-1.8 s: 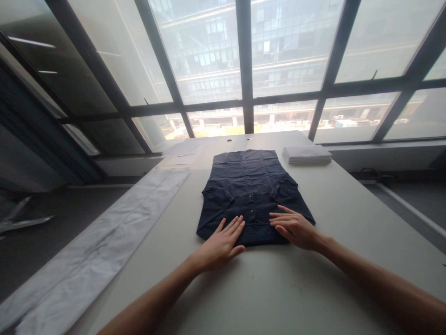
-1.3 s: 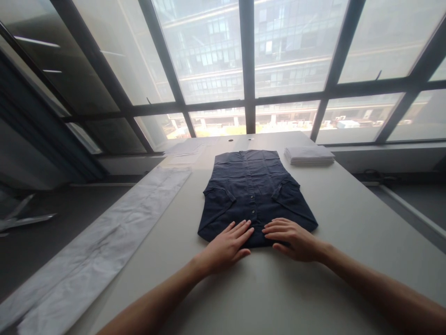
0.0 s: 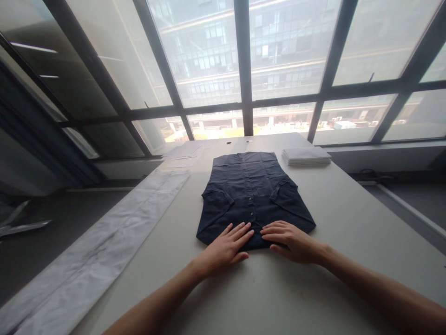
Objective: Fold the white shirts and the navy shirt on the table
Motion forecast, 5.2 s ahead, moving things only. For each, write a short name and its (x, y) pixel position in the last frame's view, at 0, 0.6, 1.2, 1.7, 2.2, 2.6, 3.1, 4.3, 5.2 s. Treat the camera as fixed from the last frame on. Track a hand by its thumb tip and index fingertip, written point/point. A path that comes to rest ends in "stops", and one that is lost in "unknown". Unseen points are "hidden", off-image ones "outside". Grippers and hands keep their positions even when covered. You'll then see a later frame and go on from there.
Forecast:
navy button-up shirt: (249, 191) (249, 191) (249, 191) (249, 191) (249, 191) (249, 191) (249, 191) (249, 191) (271, 205)
left hand: (248, 257)/(256, 232) (254, 263)/(259, 232) (251, 257)/(258, 233) (255, 252)/(258, 228) (257, 255)/(259, 227) (254, 254)/(254, 224) (211, 210)/(216, 205) (209, 210)/(213, 202) (227, 171)/(230, 167)
right hand: (271, 248)/(260, 240) (271, 255)/(255, 239) (277, 237)/(268, 235) (273, 239)/(264, 238) (269, 242)/(261, 238) (272, 237)/(271, 240) (281, 216)/(278, 218) (269, 242)/(261, 237) (359, 226)/(351, 225)

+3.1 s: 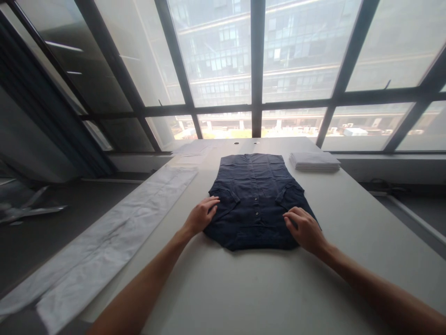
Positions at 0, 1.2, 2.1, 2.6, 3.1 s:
navy button-up shirt: (255, 192) (255, 192) (277, 207) (280, 206) (266, 205)
left hand: (217, 207)/(222, 202) (216, 206)/(220, 199) (234, 170)/(237, 167) (242, 173)/(244, 168) (222, 183)/(222, 177)
right hand: (286, 218)/(283, 219) (273, 242)/(265, 236) (366, 234)/(359, 233) (341, 232)/(354, 223) (326, 214)/(329, 203)

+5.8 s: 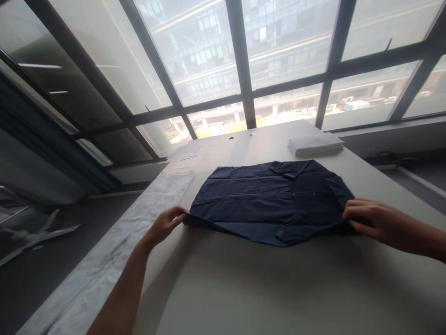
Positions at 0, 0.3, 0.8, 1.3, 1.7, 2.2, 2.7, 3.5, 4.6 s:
navy button-up shirt: (265, 200) (266, 190) stops
left hand: (188, 215)/(189, 216) (198, 197)/(197, 198) (225, 202)/(229, 192) (273, 212)/(274, 195) (273, 211)/(274, 195) (273, 210)/(274, 196) (274, 212)/(279, 196) (218, 207)/(219, 194) (216, 205)/(216, 194)

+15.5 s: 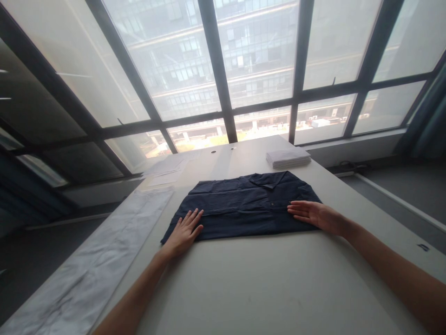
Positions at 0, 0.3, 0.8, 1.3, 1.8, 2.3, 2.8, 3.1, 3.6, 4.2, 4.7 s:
navy button-up shirt: (245, 205) (245, 205) (245, 205) (245, 205) (245, 205) (245, 205) (246, 204) (247, 209) (249, 214) stops
left hand: (202, 226)/(203, 211) (195, 223)/(196, 212) (197, 222)/(197, 210) (210, 239)/(213, 236) (202, 240)/(203, 237) (177, 245)/(182, 236) (165, 244)/(169, 242) (164, 252)/(167, 253) (212, 234)/(222, 231) (247, 242)/(253, 224) (186, 235)/(191, 222)
right hand: (302, 204)/(293, 204) (302, 204)/(293, 204) (301, 202)/(293, 201) (293, 236)/(294, 234) (302, 234)/(300, 232) (307, 230)/(304, 230) (311, 228)/(308, 231) (315, 233)/(314, 236) (275, 241)/(272, 244) (307, 200)/(294, 205) (311, 207)/(299, 210)

